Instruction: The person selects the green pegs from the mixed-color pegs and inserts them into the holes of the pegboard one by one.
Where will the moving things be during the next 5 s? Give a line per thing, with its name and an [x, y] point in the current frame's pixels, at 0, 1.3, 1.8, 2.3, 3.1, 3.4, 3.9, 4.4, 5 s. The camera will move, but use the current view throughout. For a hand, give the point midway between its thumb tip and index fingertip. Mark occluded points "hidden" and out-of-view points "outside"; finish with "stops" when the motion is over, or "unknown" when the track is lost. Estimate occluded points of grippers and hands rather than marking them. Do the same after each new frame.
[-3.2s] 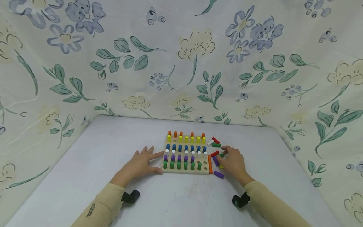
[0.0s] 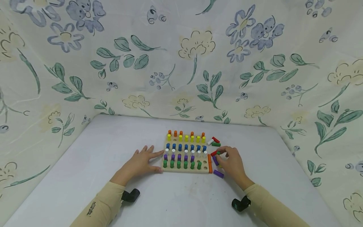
green wooden peg: [219, 153] [212, 157] [208, 162] [206, 165] stops
right hand: [207, 153] [201, 158] [197, 161] [196, 163] [198, 158] [201, 156] [203, 154] [206, 151] [208, 149]

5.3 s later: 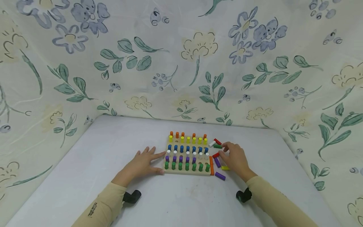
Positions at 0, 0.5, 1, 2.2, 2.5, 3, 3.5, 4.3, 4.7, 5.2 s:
right hand: [211, 149] [210, 148] [207, 146] [204, 146] [203, 146] [202, 146] [203, 145] [209, 147] stops

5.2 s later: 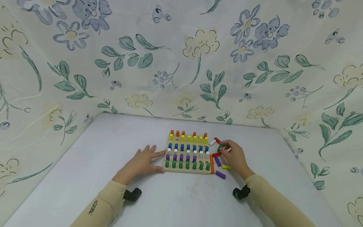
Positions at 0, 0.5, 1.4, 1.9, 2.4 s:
green wooden peg: [220, 148] [219, 148] [216, 151] [212, 155] [210, 157]
right hand: [210, 146] [208, 148] [205, 152] [202, 154] [199, 157]

